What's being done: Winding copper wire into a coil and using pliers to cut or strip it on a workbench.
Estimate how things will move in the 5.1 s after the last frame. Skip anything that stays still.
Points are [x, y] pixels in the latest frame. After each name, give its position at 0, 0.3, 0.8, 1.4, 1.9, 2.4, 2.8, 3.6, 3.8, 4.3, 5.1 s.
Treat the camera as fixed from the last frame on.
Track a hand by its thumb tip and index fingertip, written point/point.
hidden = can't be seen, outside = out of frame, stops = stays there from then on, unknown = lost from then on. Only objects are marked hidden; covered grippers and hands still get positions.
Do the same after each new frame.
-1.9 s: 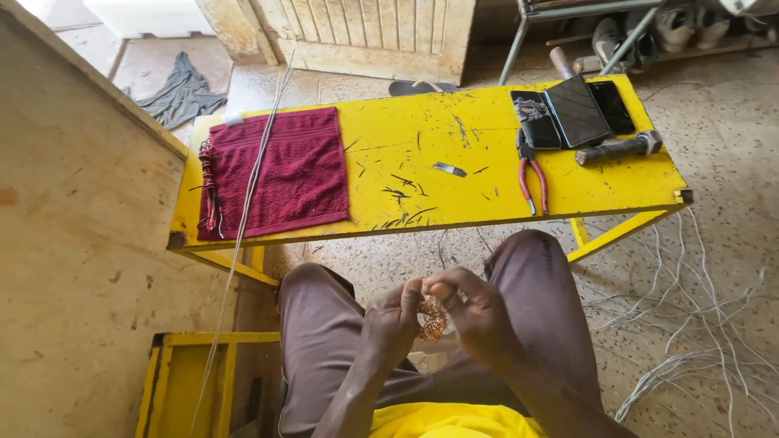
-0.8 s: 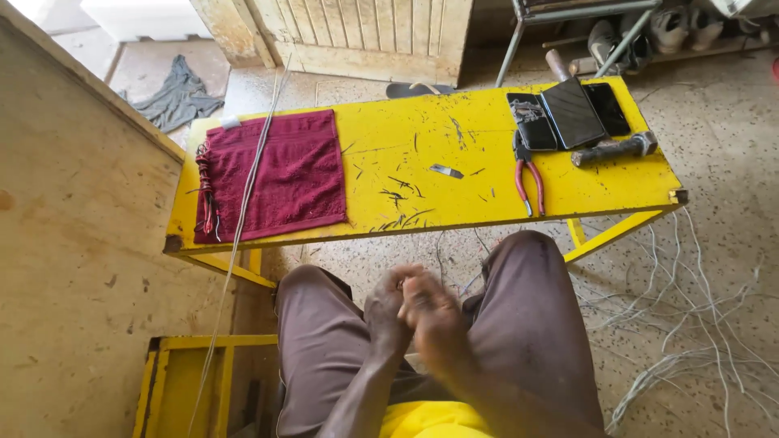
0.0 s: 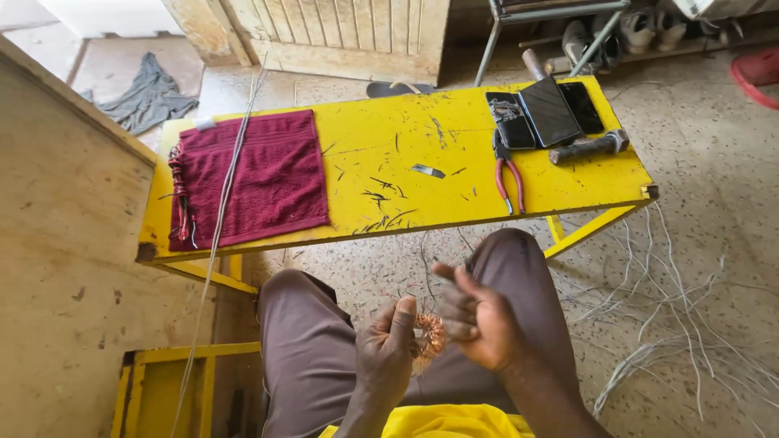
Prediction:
copper wire coil: [425, 336] [397, 319] [413, 326] [405, 331] [400, 325] [410, 333] [407, 329] [384, 318] [389, 315] [385, 317] [399, 343]
left hand: [406, 304]/[406, 334] [375, 299]/[390, 321] [393, 299]/[402, 325] [382, 296]/[412, 310] [375, 305]/[395, 307] [382, 312]/[399, 333] [385, 309]/[391, 333] [360, 304]/[373, 323] [365, 305]/[377, 320] [399, 304]/[394, 318] [383, 300]/[388, 331]
right hand: [462, 268]/[437, 269] [453, 274]/[436, 269] [440, 315]/[431, 296] [419, 332]/[423, 328] [429, 313]/[423, 316] [418, 321]/[408, 318] [438, 310]/[437, 308] [388, 363]/[397, 364] [388, 342]/[391, 354] [392, 343]/[404, 354] [437, 349]/[424, 355]

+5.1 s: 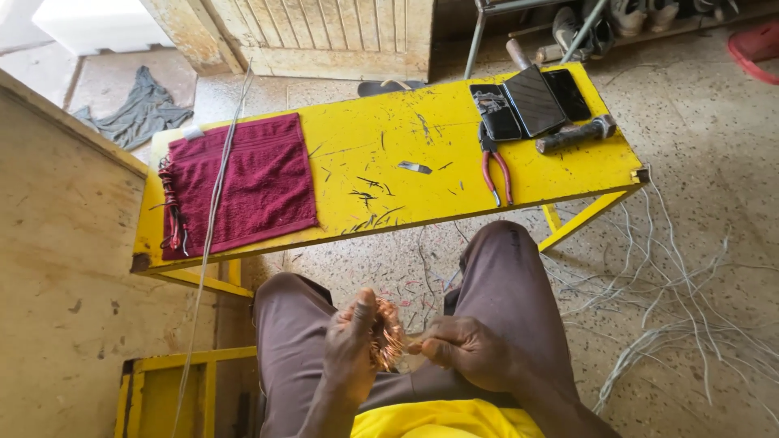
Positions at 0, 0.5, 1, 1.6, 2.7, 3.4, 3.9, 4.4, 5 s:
copper wire coil: [387, 336] [403, 337] [394, 322] [387, 329] [394, 329] [396, 315] [379, 315] stops
left hand: [369, 294]/[376, 325] [379, 296]/[402, 318] [371, 299]/[386, 317] [368, 301]/[383, 314] [380, 297]/[384, 303] [383, 311]/[388, 291] [369, 320]/[379, 287] [367, 324]/[379, 298] [361, 319]/[370, 285]
right hand: [425, 340]/[413, 347] [422, 329]/[411, 327] [411, 335]/[407, 304] [406, 338]/[396, 320] [399, 333]/[399, 323] [399, 336]/[410, 303] [393, 339]/[392, 315] [385, 322]/[395, 336] [399, 316]/[403, 300]

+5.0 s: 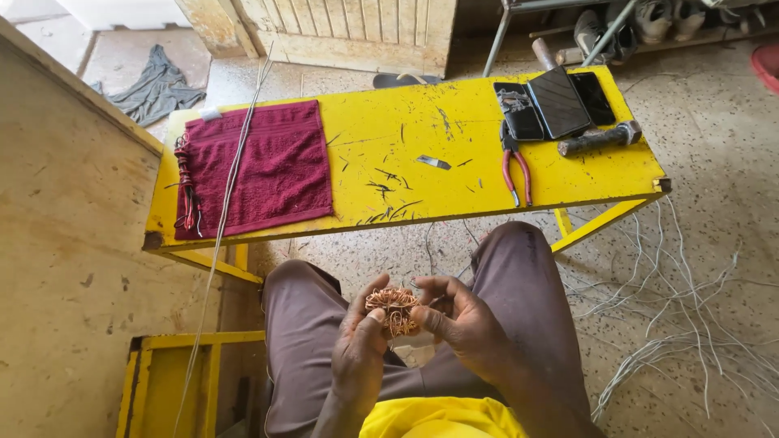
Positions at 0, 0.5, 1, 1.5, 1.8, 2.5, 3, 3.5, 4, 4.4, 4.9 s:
copper wire coil: [393, 311] [393, 317] [404, 342] [394, 345] [422, 334] [415, 328] [406, 334] [389, 343] [380, 347] [386, 343] [382, 349]
red-handled pliers: [514, 159] [514, 159] [514, 159] [514, 159] [514, 159] [514, 159] [512, 159] [502, 183] [456, 268] [469, 278] [465, 285]
left hand: [379, 315]/[388, 281] [398, 325]/[376, 282] [399, 334]/[398, 294] [389, 331]/[403, 304] [418, 340]/[426, 300] [434, 316]/[422, 315] [415, 306]/[406, 310] [383, 307]/[390, 308] [375, 312]/[380, 310] [373, 308]/[380, 311] [369, 324]/[385, 321]
right hand: [417, 314]/[420, 298] [410, 326]/[409, 309] [426, 332]/[411, 323] [404, 354]/[402, 345] [426, 336]/[431, 336] [427, 324]/[430, 332] [497, 177]/[509, 179] [488, 191]/[501, 188] [468, 254]/[452, 276] [483, 266]/[462, 278] [479, 269]/[459, 292]

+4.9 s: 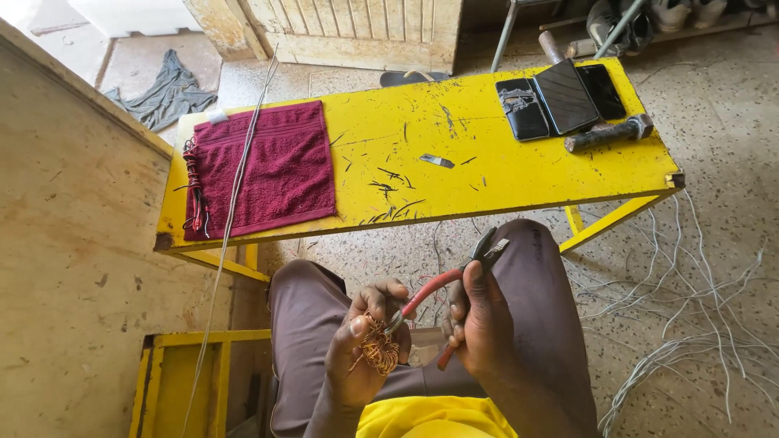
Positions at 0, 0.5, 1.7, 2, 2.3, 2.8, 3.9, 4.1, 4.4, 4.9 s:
copper wire coil: [377, 346] [380, 345] [394, 316] [383, 275] [376, 270] [392, 302] [400, 328] [403, 340] [406, 342] [412, 348]
red-handled pliers: [460, 282] [441, 297] [445, 296] [444, 285] [439, 289] [473, 280] [448, 365] [496, 311] [494, 313] [488, 307]
left hand: [364, 321]/[381, 318] [367, 321]/[390, 319] [393, 271]/[413, 294] [367, 236]/[384, 264] [351, 235]/[379, 245] [383, 308]/[389, 259] [390, 300]/[395, 315] [391, 313]/[394, 328] [399, 320]/[400, 333] [414, 331]/[410, 338]
right hand: [478, 266]/[458, 289] [452, 270]/[424, 292] [452, 264]/[440, 272] [458, 257]/[442, 262] [445, 275]/[432, 289] [484, 248]/[472, 268] [439, 378]/[424, 359] [516, 282]/[486, 296] [517, 270]/[490, 292] [511, 262]/[486, 287]

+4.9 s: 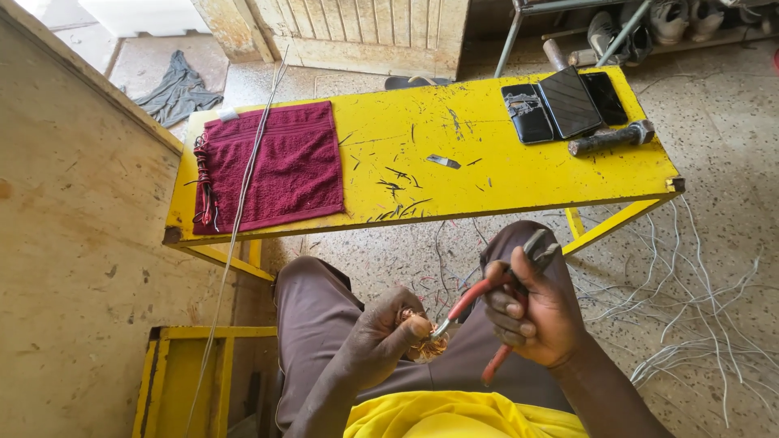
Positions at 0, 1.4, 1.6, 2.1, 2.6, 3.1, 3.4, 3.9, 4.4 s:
copper wire coil: [421, 337] [424, 330] [421, 327] [412, 324] [398, 309] [402, 307] [406, 318] [409, 325] [418, 338]
red-handled pliers: [499, 292] [492, 295] [473, 325] [415, 389] [394, 363] [452, 289] [431, 305] [427, 312] [441, 319]
left hand: [423, 321]/[418, 328] [435, 295]/[421, 325] [433, 299]/[410, 317] [419, 289]/[403, 315] [411, 291]/[393, 318] [389, 283]/[394, 302] [395, 292]/[404, 314] [400, 305]/[405, 332] [407, 329]/[416, 298]
right hand: [518, 255]/[494, 279] [485, 288]/[468, 300] [451, 340]/[441, 333] [405, 408]/[396, 384] [396, 379]/[381, 368] [435, 303]/[435, 280] [408, 322]/[408, 297] [411, 322]/[416, 308] [411, 335]/[415, 317]

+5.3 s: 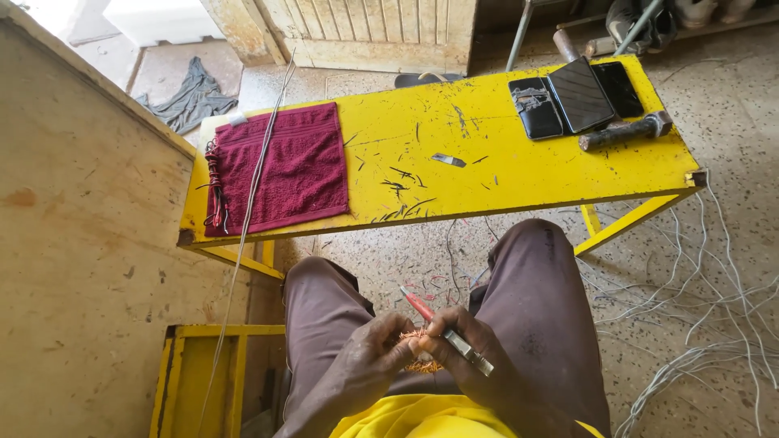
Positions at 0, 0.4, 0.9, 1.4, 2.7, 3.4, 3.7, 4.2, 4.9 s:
copper wire coil: [421, 349] [426, 336] [421, 330] [436, 302] [192, 209] [188, 206] stops
red-handled pliers: [446, 331] [454, 311] [450, 306] [462, 296] [494, 248] [509, 144] [507, 141] [511, 147] [511, 147]
long gray wire: [246, 229] [246, 229] [246, 229] [246, 229] [246, 229] [246, 229] [246, 229] [254, 189] [248, 181]
left hand: [424, 339]/[415, 346] [423, 324]/[420, 319] [421, 316]/[424, 303] [403, 308]/[410, 279] [188, 212]/[185, 218] [218, 176]/[206, 165] [251, 179]/[243, 173] [264, 180]/[256, 179] [263, 173]/[261, 181]
right hand: [423, 341]/[433, 339] [432, 318]/[433, 311] [431, 317]/[433, 308] [450, 287]/[446, 287] [494, 214]/[479, 234] [483, 143]/[494, 134] [485, 138]/[497, 129] [401, 82]/[391, 87] [404, 223]/[392, 225]

